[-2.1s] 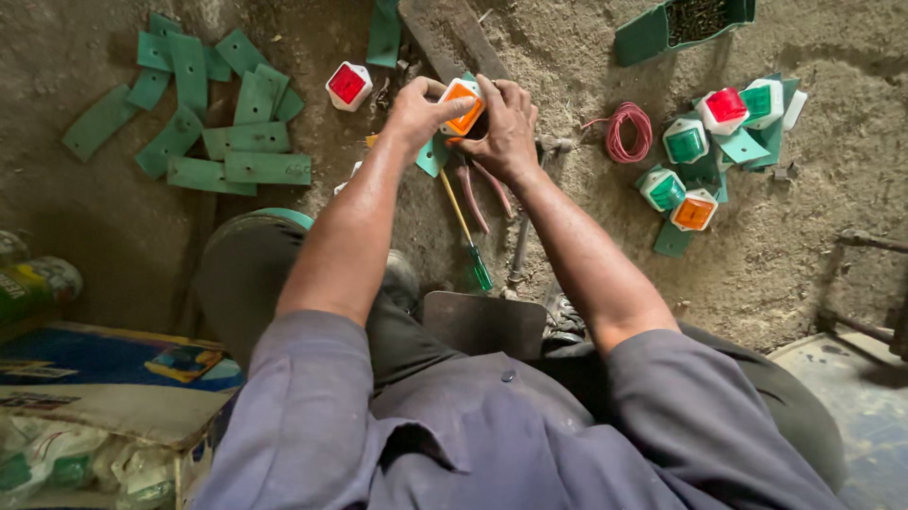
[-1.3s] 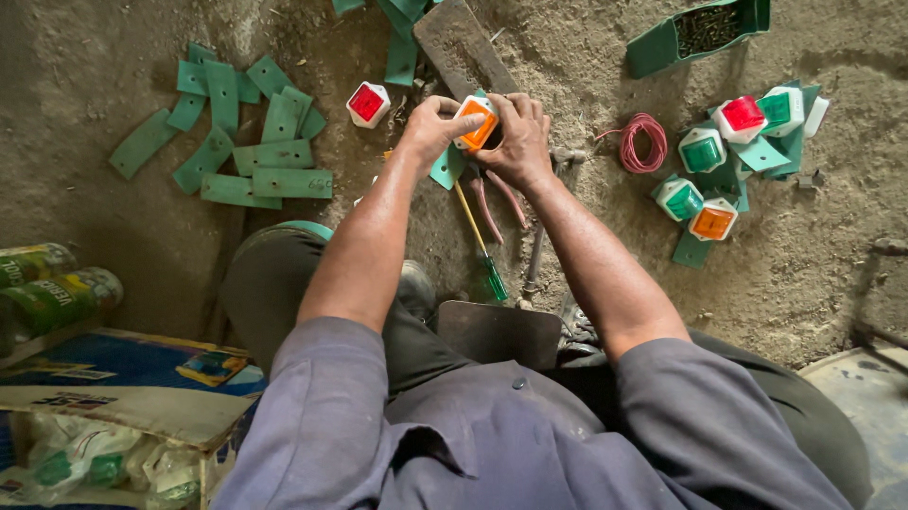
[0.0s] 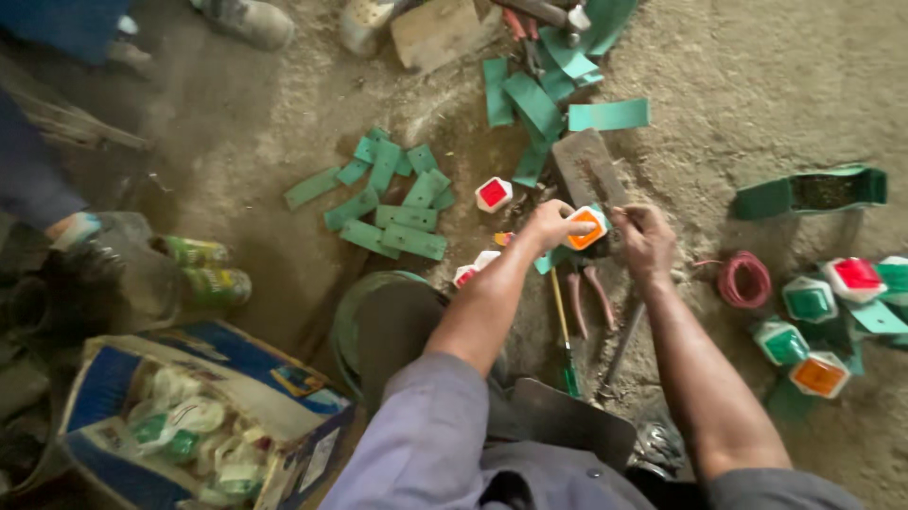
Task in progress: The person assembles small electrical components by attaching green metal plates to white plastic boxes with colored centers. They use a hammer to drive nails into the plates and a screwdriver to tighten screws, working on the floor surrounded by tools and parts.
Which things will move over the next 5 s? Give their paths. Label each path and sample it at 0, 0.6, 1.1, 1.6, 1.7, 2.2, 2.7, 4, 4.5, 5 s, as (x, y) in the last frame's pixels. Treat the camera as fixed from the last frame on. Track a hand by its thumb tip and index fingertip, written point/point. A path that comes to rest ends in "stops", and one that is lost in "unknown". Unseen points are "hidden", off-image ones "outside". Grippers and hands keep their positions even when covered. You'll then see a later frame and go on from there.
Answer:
white box with orange center on green plate: (583, 229) (568, 208) (577, 219) (582, 214) stops
small hammer with dark metal handle: (627, 329) (627, 329) (627, 329) (627, 329) (627, 329) (624, 309) (658, 245) (650, 211) (637, 225) (635, 223)
left hand: (588, 227)/(572, 217) (580, 208)/(564, 201) (582, 218)/(567, 210) (588, 219)/(573, 209) (588, 213)/(576, 208) (592, 210)/(578, 207) stops
right hand: (615, 212)/(623, 208) (589, 195)/(589, 187) (599, 206)/(594, 196) (634, 209)/(642, 194) (669, 225)/(681, 218) (623, 291)/(646, 294) (652, 239)/(659, 230) (645, 218)/(663, 192) (634, 220)/(648, 193) (631, 220)/(644, 197)

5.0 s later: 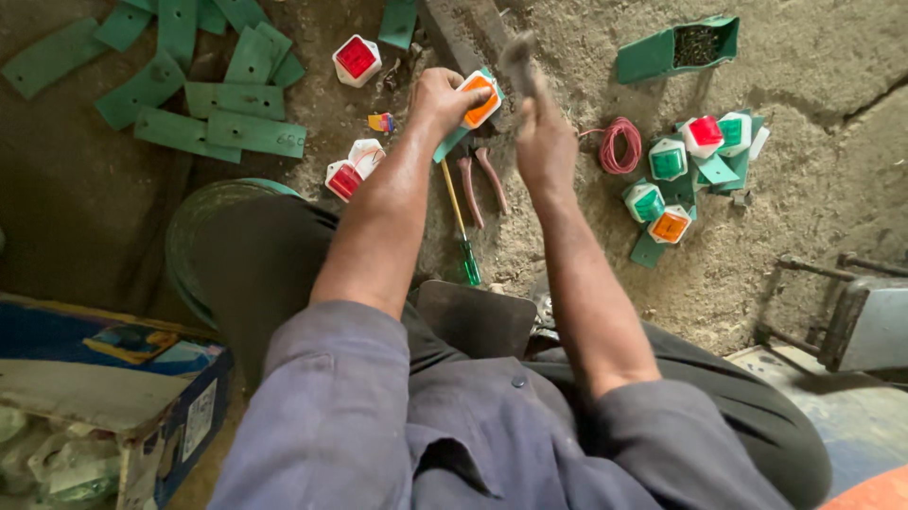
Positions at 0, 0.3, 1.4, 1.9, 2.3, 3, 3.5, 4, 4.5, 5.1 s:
white box with orange center on green plate: (474, 101) (476, 101) (509, 61) (501, 77) (500, 46) (468, 73) (460, 88) (459, 86) (477, 98) (469, 92)
small hammer with dark metal handle: (532, 113) (529, 123) (517, 203) (522, 209) stops
left hand: (486, 94)/(471, 97) (488, 94)/(470, 97) (510, 63)/(509, 32) (496, 116)/(476, 67) (506, 74)/(500, 50) (481, 86)/(467, 74) (468, 99)/(445, 78) (463, 106)/(452, 84) (482, 109)/(464, 81) (473, 109)/(454, 78)
right hand: (528, 111)/(541, 80) (533, 114)/(546, 83) (542, 94)/(533, 83) (552, 56)/(548, 60) (512, 85)/(495, 78) (695, 48)/(695, 41) (669, 61)/(671, 51) (687, 47)/(690, 43) (517, 80)/(525, 75) (483, 116)/(487, 78)

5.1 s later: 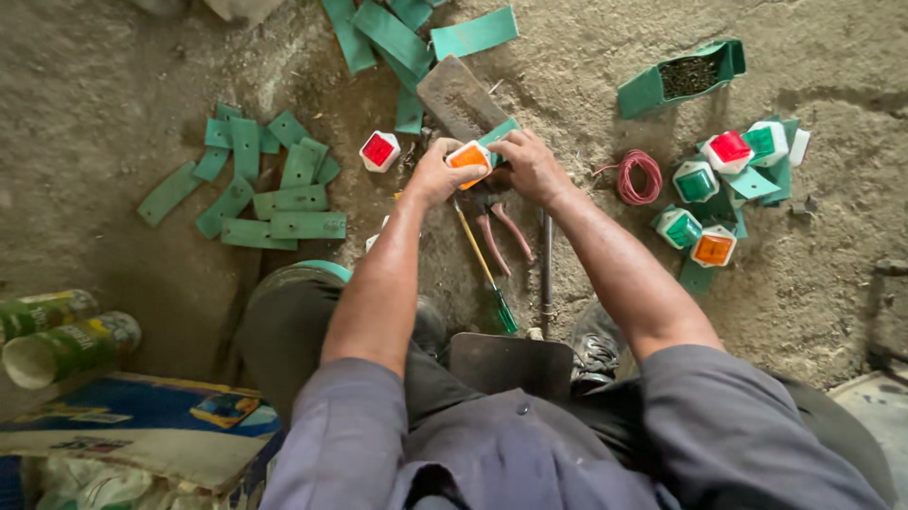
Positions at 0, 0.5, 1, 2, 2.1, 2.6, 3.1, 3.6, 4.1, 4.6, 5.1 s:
small hammer with dark metal handle: (546, 255) (546, 255) (546, 255) (546, 255) (546, 255) (546, 255) (546, 255) (574, 219) (561, 156) (548, 172) (548, 183)
left hand: (480, 172)/(461, 150) (479, 167)/(464, 154) (497, 164)/(471, 151) (485, 168)/(477, 160) (489, 169)/(480, 160) (492, 169)/(483, 161) stops
right hand: (489, 176)/(484, 145) (507, 138)/(503, 131) (505, 136)/(508, 127) (501, 155)/(500, 144) (499, 154)/(497, 145) (501, 151)/(491, 144) (554, 156)/(556, 148) (570, 214)/(577, 207) (550, 184)/(567, 152) (533, 186)/(541, 148) (537, 183)/(546, 152)

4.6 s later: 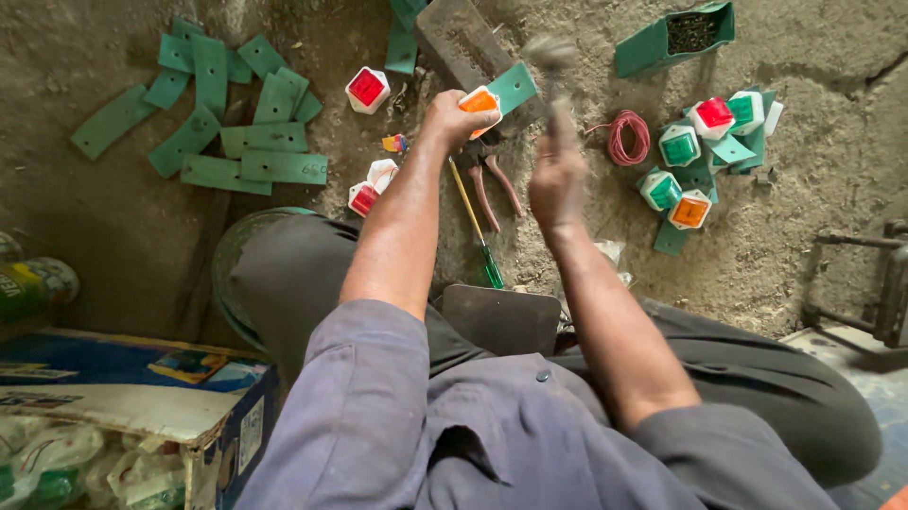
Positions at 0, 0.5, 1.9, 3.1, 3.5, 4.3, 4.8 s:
white box with orange center on green plate: (488, 103) (488, 106) (511, 80) outside outside outside outside
small hammer with dark metal handle: (555, 125) (550, 138) (528, 205) (545, 188) stops
screwdriver with green handle and yellow shaft: (475, 225) (475, 225) (475, 225) (430, 176) (495, 146) (882, 66) (762, 54)
left hand: (494, 115)/(477, 108) (493, 113)/(477, 105) (521, 99)/(506, 85) (438, 166)/(431, 167) (493, 120)/(490, 114) (607, 109)/(589, 68) (583, 94)/(582, 102)
right hand: (541, 137)/(553, 97) (543, 135)/(554, 103) (532, 115)/(531, 104) outside outside outside outside

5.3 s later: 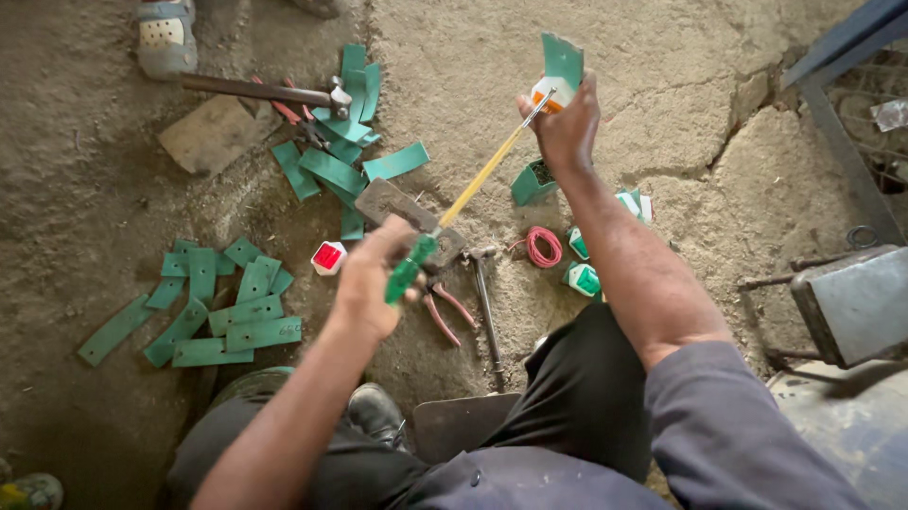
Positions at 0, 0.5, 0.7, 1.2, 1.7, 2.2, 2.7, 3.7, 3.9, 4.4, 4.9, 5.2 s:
white box with orange center on green plate: (556, 86) (557, 81) (556, 85) (565, 85) (552, 98) (551, 95) (550, 91) (548, 98) (543, 102) (550, 92) (546, 106) (503, 115)
screwdriver with green handle and yellow shaft: (458, 204) (435, 185) (446, 209) (441, 177) (451, 221) (418, 199) (427, 199) (430, 191) (448, 226) (438, 186) (434, 189) (404, 187)
left hand: (397, 224)/(412, 236) (416, 241)/(404, 210) (414, 241)/(427, 241) (422, 240)/(421, 213) (424, 254)/(428, 251) (406, 246)/(392, 218) (410, 250)/(405, 223) (405, 249)/(404, 221) (431, 275)/(432, 254) (412, 247)/(401, 212) (391, 241)/(407, 214) (325, 184)/(323, 182)
right hand: (519, 98)/(558, 80) (519, 99)/(560, 78) (521, 98)/(562, 76) (526, 102)/(569, 83) (521, 107)/(565, 87) (513, 112)/(557, 86) (513, 107)/(556, 83) (515, 126)/(552, 97) (513, 115)/(553, 93) (518, 114)/(556, 94) (520, 122)/(553, 94) (485, 126)/(513, 93)

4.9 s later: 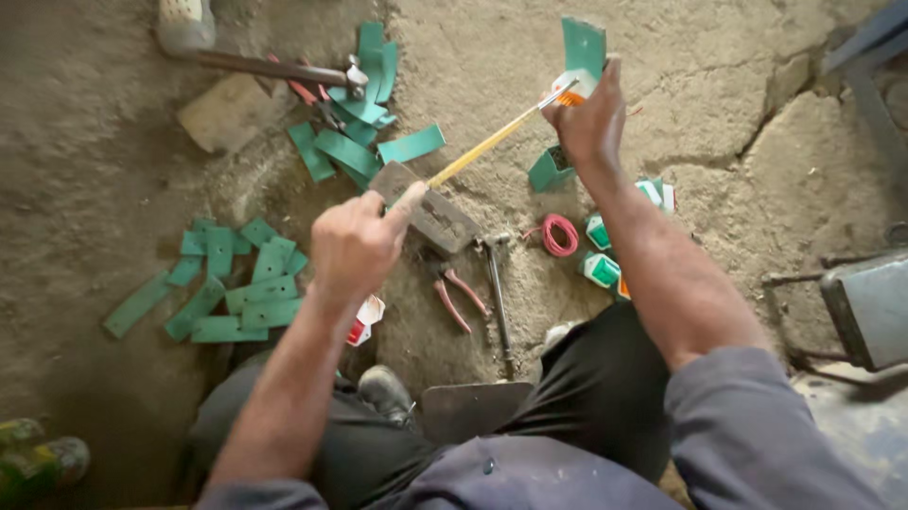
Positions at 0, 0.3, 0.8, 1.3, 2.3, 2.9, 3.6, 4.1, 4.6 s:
white box with orange center on green plate: (576, 78) (529, 88) (425, 392) (427, 421) (428, 416) (426, 392) (400, 373) (379, 358) (361, 365)
screwdriver with green handle and yellow shaft: (457, 166) (424, 158) (384, 392) (397, 430) (371, 432) (336, 442) (254, 456) (202, 465) (280, 418)
left hand: (409, 219)/(426, 191) (342, 158)/(341, 155) (326, 345)/(358, 316) (391, 409)/(402, 406) (352, 384)/(367, 413) (296, 416)/(315, 388) outside/(343, 468) (306, 483)/(350, 447) (236, 476)/(278, 447)
right hand: (547, 95)/(585, 65) (510, 99)/(541, 64) (409, 391)/(403, 376) (406, 422)/(408, 406) (409, 418)/(413, 398) (409, 390)/(417, 372) (387, 394)/(385, 374) (362, 382)/(368, 345) (340, 379)/(356, 346)

